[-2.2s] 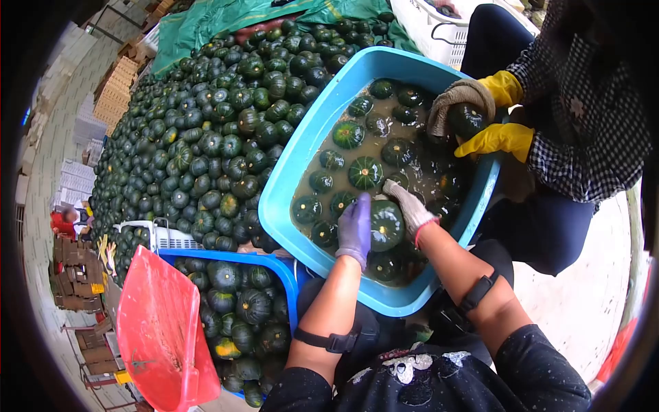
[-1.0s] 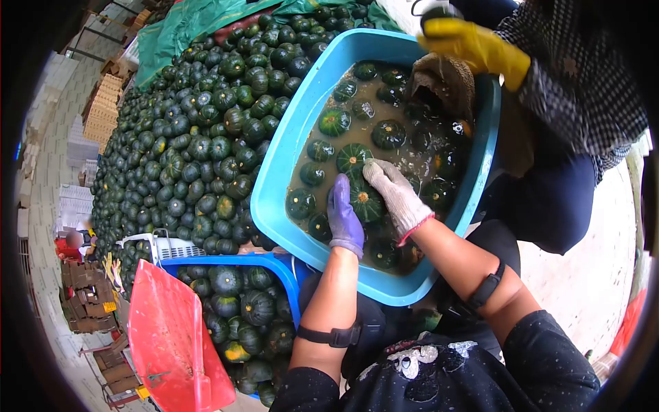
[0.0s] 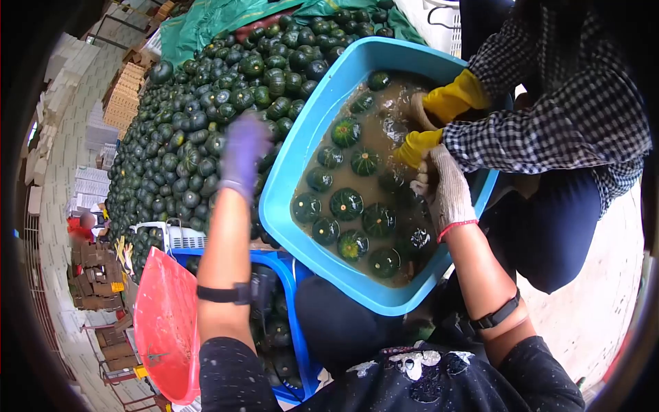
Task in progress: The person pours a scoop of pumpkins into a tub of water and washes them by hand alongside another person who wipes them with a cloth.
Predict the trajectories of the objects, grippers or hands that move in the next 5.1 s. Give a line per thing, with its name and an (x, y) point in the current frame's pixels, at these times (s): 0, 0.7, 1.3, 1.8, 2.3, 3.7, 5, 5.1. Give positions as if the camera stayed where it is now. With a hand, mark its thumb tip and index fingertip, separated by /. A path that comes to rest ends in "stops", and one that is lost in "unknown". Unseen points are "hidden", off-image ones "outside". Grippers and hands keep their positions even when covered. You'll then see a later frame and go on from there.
dark green pumpkin: (379, 219) (362, 213) (362, 208) (370, 205) (383, 232) hidden hidden hidden
left hand: (260, 137)/(254, 123) (353, 195)/(370, 188) (361, 196)/(370, 191) (347, 193)/(362, 188) (367, 196)/(375, 205) (373, 211)/(368, 198) (347, 200)/(364, 197) (341, 198)/(358, 197)
right hand: (435, 151)/(426, 157) (368, 204)/(378, 191) (374, 199)/(379, 191) (383, 177)/(381, 176) (384, 189)/(377, 200) (403, 161)/(393, 172) (380, 192)/(373, 196) (365, 205)/(364, 197)

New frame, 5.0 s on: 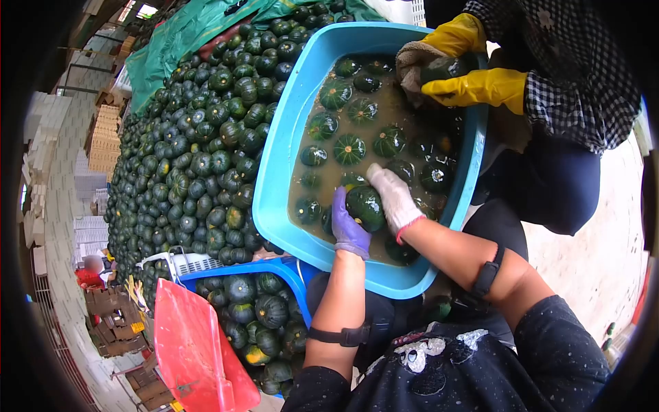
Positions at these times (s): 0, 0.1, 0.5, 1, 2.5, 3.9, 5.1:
green pumpkin with yellow patch: (364, 207) (356, 210) (371, 204) (358, 192) hidden hidden hidden
dark green pumpkin: hidden hidden hidden hidden (343, 199) (366, 202) (340, 165)
left hand: (338, 188)/(355, 183) (332, 188)/(348, 184) (339, 188)/(349, 186) (334, 190)/(351, 180) (344, 183)/(358, 175) (338, 180)/(361, 182) (324, 148)/(338, 151)
right hand: (369, 173)/(363, 180) (356, 189)/(354, 182) (373, 167)/(365, 177) (358, 186)/(362, 179) (350, 182)/(353, 175) (371, 171)/(363, 184) (411, 116)/(409, 139)

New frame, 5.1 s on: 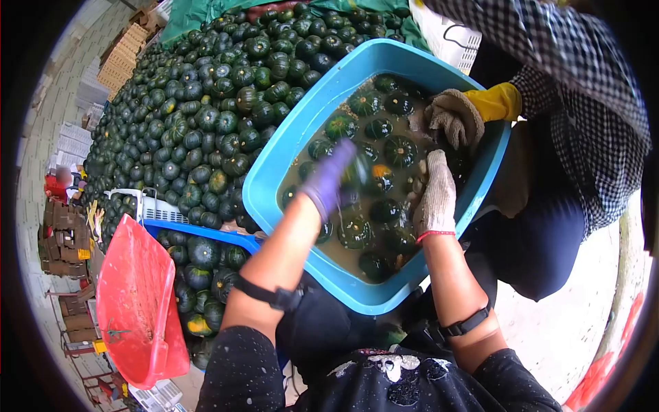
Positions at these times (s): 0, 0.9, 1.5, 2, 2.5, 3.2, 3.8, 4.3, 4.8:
dark green pumpkin: hidden (344, 207) (359, 216) (370, 226) (358, 215) (365, 230) (290, 32) hidden hidden
left hand: (346, 147)/(354, 156) (341, 191)/(343, 191) (331, 193)/(345, 194) (352, 197)/(365, 194) (340, 190)/(357, 184) (353, 191)/(364, 200) (309, 79)/(312, 75) (405, 206)/(399, 192) (350, 190)/(358, 185)
right hand: (435, 151)/(426, 170) (358, 184)/(365, 185) (374, 180)/(361, 190) (368, 181)/(351, 194) (367, 188)/(353, 187) (372, 192)/(364, 201) (471, 144)/(452, 141) (445, 141)/(433, 144) (365, 174)/(352, 174)

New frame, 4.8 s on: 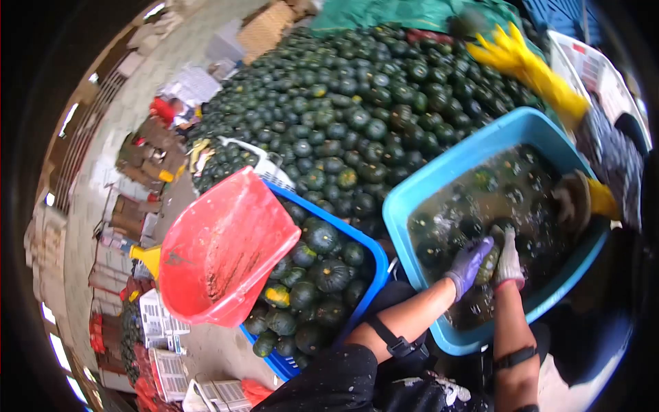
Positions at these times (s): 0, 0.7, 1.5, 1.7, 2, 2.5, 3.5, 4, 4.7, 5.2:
dark green pumpkin: (488, 257) (495, 241) (481, 257) (482, 247) (483, 243) (484, 237) (482, 98) hidden hidden hidden
striped green pumpkin: hidden hidden hidden hidden hidden hidden (519, 237) (497, 269) (496, 274) (502, 259)
left hand: (479, 238)/(485, 237) (474, 227)/(482, 229) (475, 224)/(483, 232) (472, 219)/(472, 228) (468, 218)/(469, 224) (471, 218)/(473, 226) (484, 160)/(478, 154) (491, 270)/(487, 259) (482, 241)/(484, 244) (479, 230)/(486, 233)
right hand: (501, 230)/(488, 226) (513, 231)/(513, 226) (502, 240)/(487, 241) (484, 238)/(497, 233) (483, 243)/(499, 227) (496, 240)/(501, 228) (565, 229)/(549, 227) (542, 227)/(531, 228) (501, 236)/(489, 249) (512, 237)/(497, 239)

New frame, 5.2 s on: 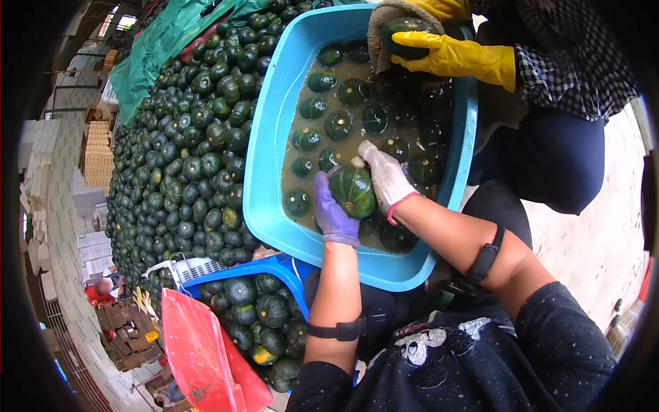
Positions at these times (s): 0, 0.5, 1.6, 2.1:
striped green pumpkin: (352, 190) (363, 185) (356, 207) (358, 195)
right hand: (359, 148)/(352, 160) (363, 149)/(362, 162) (342, 176)/(337, 181) (346, 164)/(345, 176)

